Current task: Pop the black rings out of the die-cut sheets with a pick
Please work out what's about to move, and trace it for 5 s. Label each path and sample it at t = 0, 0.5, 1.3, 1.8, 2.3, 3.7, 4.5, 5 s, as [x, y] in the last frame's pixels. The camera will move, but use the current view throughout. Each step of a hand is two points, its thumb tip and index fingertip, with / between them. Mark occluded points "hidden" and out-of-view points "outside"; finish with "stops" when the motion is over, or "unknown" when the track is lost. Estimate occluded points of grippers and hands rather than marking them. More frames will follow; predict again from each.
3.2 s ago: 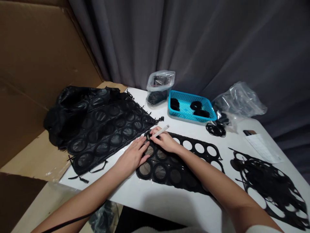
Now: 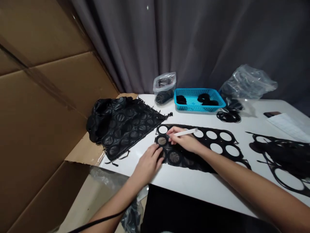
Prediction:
white pick tool: [184, 133] [173, 135] [179, 133] [190, 121] [185, 137] [200, 138] [219, 137] [216, 139]
thin black disc: [162, 140] [162, 140] [161, 139] [179, 117] hidden hidden hidden hidden
left hand: [161, 156]/[164, 148] [165, 161]/[167, 150] [163, 155]/[165, 150] [162, 155]/[166, 150] [168, 156]/[174, 148] [177, 156]/[186, 147] [189, 153]/[196, 145] [190, 159]/[202, 150]
right hand: [170, 134]/[168, 136] [163, 141]/[164, 143] [170, 135]/[172, 139] [180, 120]/[179, 122] [175, 142]/[179, 145] [188, 142]/[190, 145] [206, 137]/[204, 140] [203, 143]/[205, 146]

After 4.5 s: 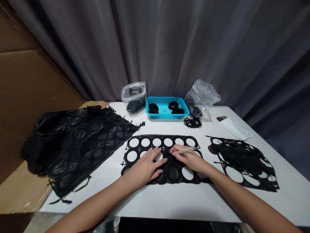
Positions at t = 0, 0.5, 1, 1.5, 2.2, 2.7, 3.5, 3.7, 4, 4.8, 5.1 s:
white pick tool: [185, 150] [183, 153] [206, 138] [201, 150] [193, 171] [190, 170] [178, 164] [174, 169] [173, 171] [177, 150] [156, 167]
thin black disc: [170, 157] [170, 156] [191, 140] hidden hidden hidden hidden hidden hidden hidden hidden
thin black disc: [160, 176] [160, 176] [160, 176] [160, 176] [160, 176] [160, 176] [160, 176] [159, 176] [159, 177] [165, 150] hidden
left hand: [160, 171]/[166, 161] [162, 177]/[172, 165] [163, 176]/[173, 165] [177, 198]/[186, 175] [165, 198]/[175, 181] [165, 199]/[174, 184] [158, 203]/[167, 184] [153, 205]/[160, 186] [153, 204]/[161, 186] [151, 207]/[157, 186] [139, 203]/[144, 185]
right hand: [174, 152]/[173, 155] [172, 158]/[174, 161] [194, 136]/[193, 140] unknown

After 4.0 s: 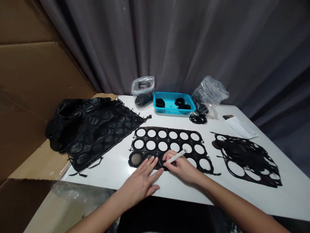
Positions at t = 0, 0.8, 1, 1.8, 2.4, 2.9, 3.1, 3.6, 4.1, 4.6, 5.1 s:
white pick tool: [176, 157] [181, 139] [160, 153] [157, 169] [148, 152] [145, 156] [145, 158] [145, 157] [146, 155] [145, 161] [144, 164]
thin black disc: [162, 162] [169, 140] hidden hidden hidden hidden hidden hidden hidden hidden hidden
left hand: [156, 185]/[164, 170] [154, 186]/[161, 169] [143, 183]/[149, 168] [141, 184]/[148, 170] [136, 182]/[137, 168] [133, 183]/[136, 170] [133, 181]/[136, 169] [131, 179]/[136, 169] [130, 180]/[135, 170] stops
right hand: [165, 162]/[169, 166] [169, 141]/[168, 145] [151, 157]/[150, 161] [148, 168]/[147, 171] [138, 156]/[138, 160] [135, 163]/[137, 167] [135, 165]/[136, 168] [136, 163]/[138, 168] [136, 162]/[138, 166] [135, 165]/[135, 168] [136, 164]/[134, 166]

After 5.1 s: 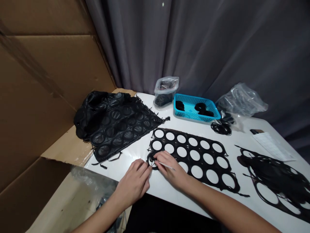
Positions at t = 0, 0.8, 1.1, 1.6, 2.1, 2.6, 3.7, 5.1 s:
white pick tool: [165, 165] [237, 165] [272, 165] [171, 166] [169, 171] [182, 142] [166, 152] [175, 126]
left hand: [146, 177]/[153, 170] [148, 167]/[150, 167] [147, 164]/[151, 162] [147, 178]/[154, 170] [146, 179]/[154, 170] [147, 179]/[155, 173] [157, 166]/[160, 155] [161, 152]/[163, 144]

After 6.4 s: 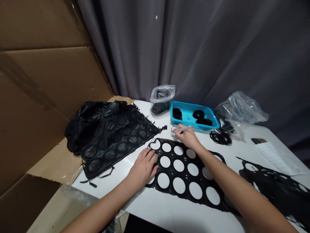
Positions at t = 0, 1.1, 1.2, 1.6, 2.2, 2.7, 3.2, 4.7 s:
white pick tool: [185, 129] [196, 128] [203, 127] [192, 146] [191, 152] [199, 150] [207, 148] [224, 154]
left hand: [157, 165]/[160, 157] [163, 167]/[166, 156] [164, 166]/[167, 156] [175, 167]/[178, 155] [175, 167]/[179, 155] [175, 167]/[178, 155] [186, 166]/[190, 155] [197, 170]/[204, 159]
right hand: [174, 130]/[178, 134] [188, 127]/[187, 131] [191, 128]/[193, 132] [181, 150]/[186, 154] [181, 152]/[184, 156] [183, 148]/[181, 149] [196, 150]/[199, 154] [209, 154]/[211, 158]

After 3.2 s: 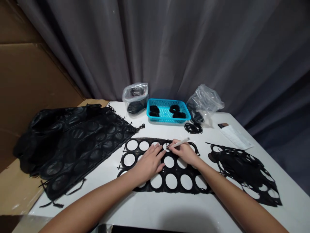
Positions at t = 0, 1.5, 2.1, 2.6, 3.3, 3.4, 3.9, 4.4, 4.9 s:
white pick tool: [180, 143] [194, 146] [201, 135] [205, 144] [205, 147] [204, 147] [223, 130] [216, 164] [208, 170]
left hand: [162, 164]/[166, 152] [174, 165]/[179, 153] [173, 163]/[179, 153] [186, 163]/[191, 151] [185, 163]/[191, 152] [185, 163]/[191, 152] [187, 164]/[192, 153] [187, 179]/[195, 168] [187, 178]/[195, 168]
right hand: [170, 146]/[173, 149] [182, 148]/[184, 151] [195, 135]/[192, 137] [195, 146]/[196, 150] [194, 148]/[195, 150] [194, 148]/[195, 151] [212, 130]/[212, 134] [201, 164]/[204, 169] [199, 167]/[196, 168]

